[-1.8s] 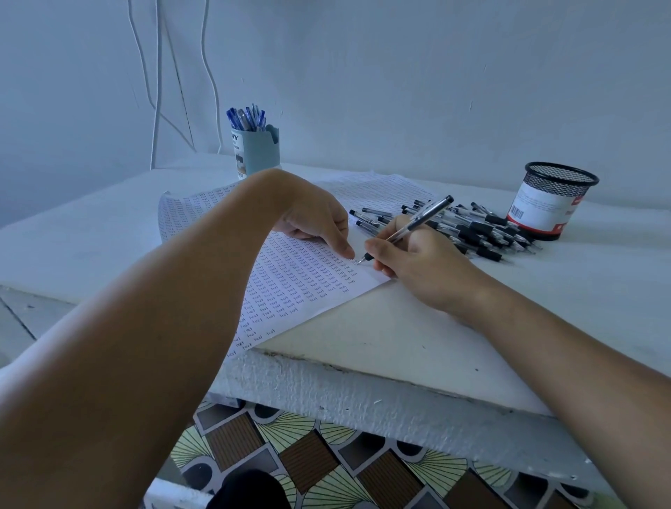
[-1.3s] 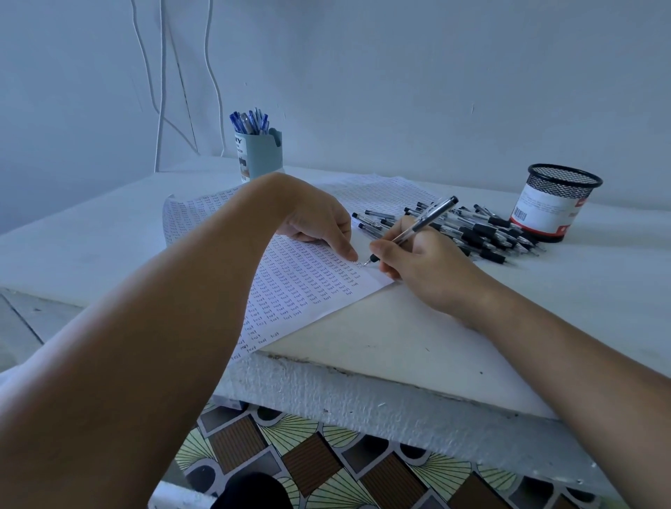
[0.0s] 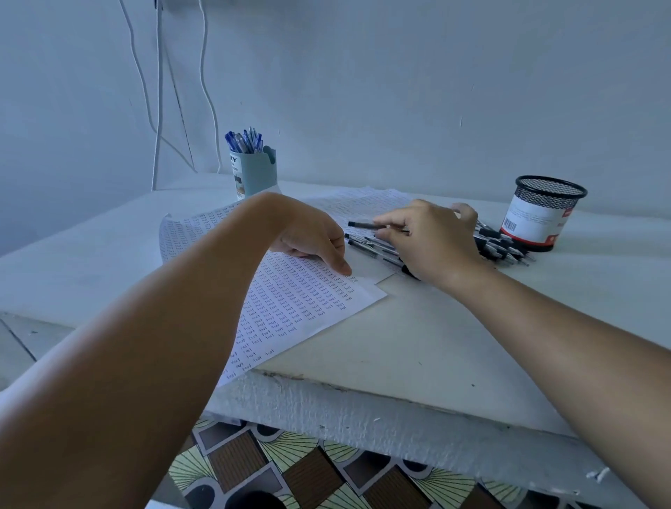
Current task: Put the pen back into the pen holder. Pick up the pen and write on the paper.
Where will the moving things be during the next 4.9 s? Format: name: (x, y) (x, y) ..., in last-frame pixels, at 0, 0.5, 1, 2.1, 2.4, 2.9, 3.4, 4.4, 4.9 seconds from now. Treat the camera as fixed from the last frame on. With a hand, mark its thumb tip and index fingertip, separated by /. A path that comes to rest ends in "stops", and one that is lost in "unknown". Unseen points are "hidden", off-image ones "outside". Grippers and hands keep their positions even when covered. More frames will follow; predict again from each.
clear pen with black grip: hidden hidden hidden (239, 181) (274, 189) (344, 189) (390, 203) (411, 253) (410, 249)
paper sheet with rows of handwriting: (275, 285) (261, 287) (246, 306) (260, 311) (260, 311) (266, 308) (274, 295) stops
left hand: (344, 275)/(333, 263) (301, 226)/(301, 223) (232, 208)/(234, 214) (216, 183)/(220, 181) (264, 181)/(263, 182) (335, 289)/(307, 249) (349, 284)/(320, 240) (355, 293)/(336, 275) (348, 288)/(337, 272)
right hand: (383, 219)/(376, 222) (313, 219)/(311, 208) (245, 245)/(278, 251) (279, 247)/(296, 236) (285, 220)/(291, 177) (306, 167)/(357, 208) (401, 170)/(350, 207) (369, 262)/(377, 269) (370, 267)/(374, 277)

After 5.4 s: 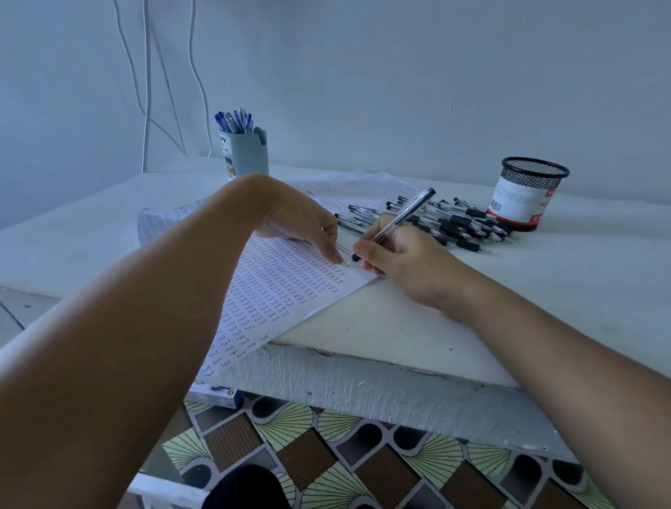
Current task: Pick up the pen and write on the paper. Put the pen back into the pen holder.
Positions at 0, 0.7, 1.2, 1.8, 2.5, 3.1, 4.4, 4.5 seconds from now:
clear pen with black grip: (391, 226) (394, 223) (393, 224) (432, 176) (373, 215) hidden hidden hidden
clear pen with black grip: hidden hidden hidden hidden hidden hidden (289, 192) (287, 168)
paper sheet with rows of handwriting: (261, 273) (261, 273) (261, 273) (261, 273) (261, 273) (250, 291) (262, 306) (262, 306)
left hand: (336, 263)/(325, 250) (335, 264)/(326, 251) (334, 263)/(325, 250) (334, 264)/(325, 251) (335, 265)/(324, 251) (229, 194)/(232, 192) (287, 203)/(278, 198) (292, 177)/(285, 179)
right hand: (356, 241)/(359, 253) (357, 239)/(363, 251) (357, 238)/(363, 252) (406, 199)/(395, 200) (370, 212)/(379, 222) (262, 240)/(282, 251) (276, 241)/(287, 231) (276, 241)/(291, 234)

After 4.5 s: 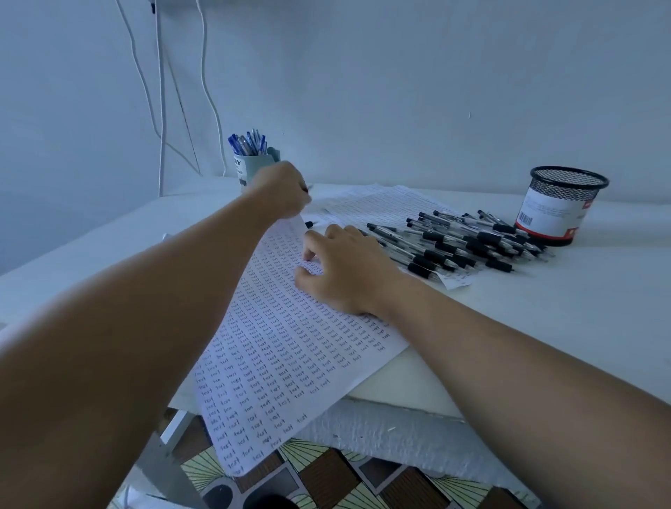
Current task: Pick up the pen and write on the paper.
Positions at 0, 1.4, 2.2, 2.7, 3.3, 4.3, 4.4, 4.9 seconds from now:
clear pen with black grip: (302, 188) (399, 210) (427, 251) (413, 247) stops
paper sheet with rows of handwriting: (281, 336) (281, 306) (278, 289) stops
left hand: (308, 197)/(301, 199) (345, 298)/(329, 238) (343, 298)/(335, 276) (360, 282)/(334, 272) (354, 278)/(333, 270) stops
right hand: (294, 269)/(309, 259) (389, 163)/(381, 164) (385, 243)/(373, 249) (369, 273)/(384, 274) (376, 258)/(386, 269) stops

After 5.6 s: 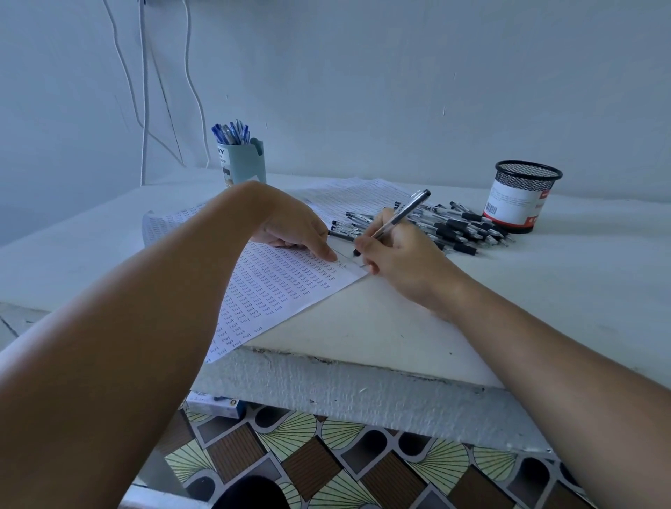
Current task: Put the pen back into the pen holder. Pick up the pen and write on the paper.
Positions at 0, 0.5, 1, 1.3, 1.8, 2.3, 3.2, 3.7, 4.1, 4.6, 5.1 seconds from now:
clear pen with black grip: (390, 224) (370, 175) hidden hidden hidden hidden hidden hidden hidden hidden hidden
clear pen with black grip: hidden hidden hidden hidden hidden (283, 149) (286, 249) (280, 235) (324, 206) (361, 208) (378, 229)
paper sheet with rows of handwriting: (259, 269) (259, 269) (259, 269) (241, 272) (235, 279) (239, 261) (228, 267) (228, 267) (228, 267) (252, 271) (254, 266)
left hand: (331, 262)/(313, 251) (331, 261)/(312, 251) (332, 261)/(313, 252) (296, 237)/(296, 236) (266, 205)/(253, 199) (281, 145)/(279, 148) (273, 220)/(282, 224) (256, 217)/(261, 218) (319, 259)/(283, 244) (311, 273)/(312, 241) (327, 279)/(315, 243)
right hand: (356, 234)/(364, 245) (374, 173)/(357, 176) (363, 222)/(367, 196) (306, 224)/(307, 212) (272, 238)/(293, 239) (281, 234)/(298, 218) (280, 221)/(272, 215) (279, 229)/(276, 229) (301, 152)/(318, 194) (393, 162)/(341, 201) (347, 233)/(348, 243)

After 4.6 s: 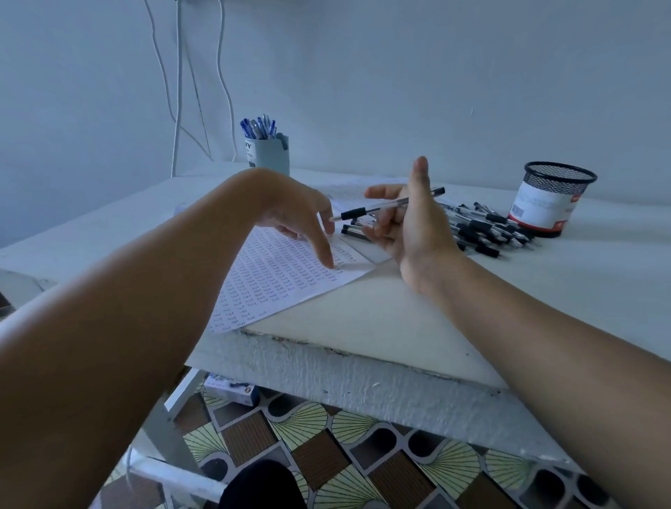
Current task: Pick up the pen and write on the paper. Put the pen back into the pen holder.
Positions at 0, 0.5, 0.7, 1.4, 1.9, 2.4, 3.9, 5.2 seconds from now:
clear pen with black grip: (384, 206) (400, 228) (405, 228) (399, 226) (398, 225) (400, 224) (384, 215) hidden
paper sheet with rows of handwriting: (275, 262) (276, 259) (276, 259) (276, 259) (276, 259) (276, 259) (276, 259) (288, 245)
left hand: (331, 268)/(333, 237) (347, 275)/(336, 239) (351, 277)/(336, 244) (353, 274)/(336, 246) (355, 277)/(337, 247) (354, 277)/(337, 248) (353, 276)/(335, 247) (341, 246)/(348, 215)
right hand: (418, 161)/(364, 198) (369, 230)/(369, 240) (358, 243)/(367, 246) (362, 237)/(368, 248) (362, 237)/(369, 249) (364, 236)/(372, 249) (375, 209)/(357, 219) (399, 228)/(415, 229)

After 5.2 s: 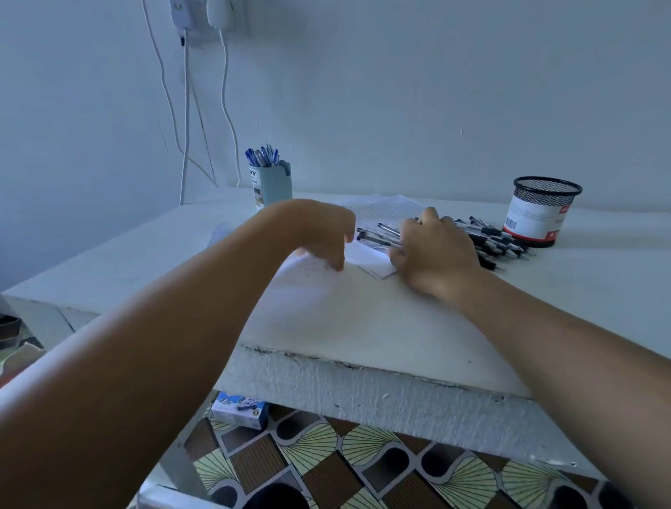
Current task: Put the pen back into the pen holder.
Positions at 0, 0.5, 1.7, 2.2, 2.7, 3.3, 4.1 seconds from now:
paper sheet with rows of handwriting: (294, 264) (335, 256) (342, 252) stops
bunch of black pens: hidden hidden (429, 246) (429, 236) (496, 122) (547, 130) (567, 181)
bunch of black pens: hidden hidden (466, 230) (463, 219) (562, 117) (574, 162) (541, 179)
left hand: (344, 264)/(349, 234) (415, 223)/(384, 232) (437, 226)/(403, 204) (418, 232)/(424, 226) (491, 109)/(476, 122) (559, 113)/(539, 130) (395, 220)/(352, 205)
right hand: (398, 245)/(414, 245) (433, 226)/(443, 229) (458, 236)/(471, 241) (480, 225)/(477, 237) (559, 138)/(556, 142) (567, 167)/(558, 173) (411, 231)/(426, 223)

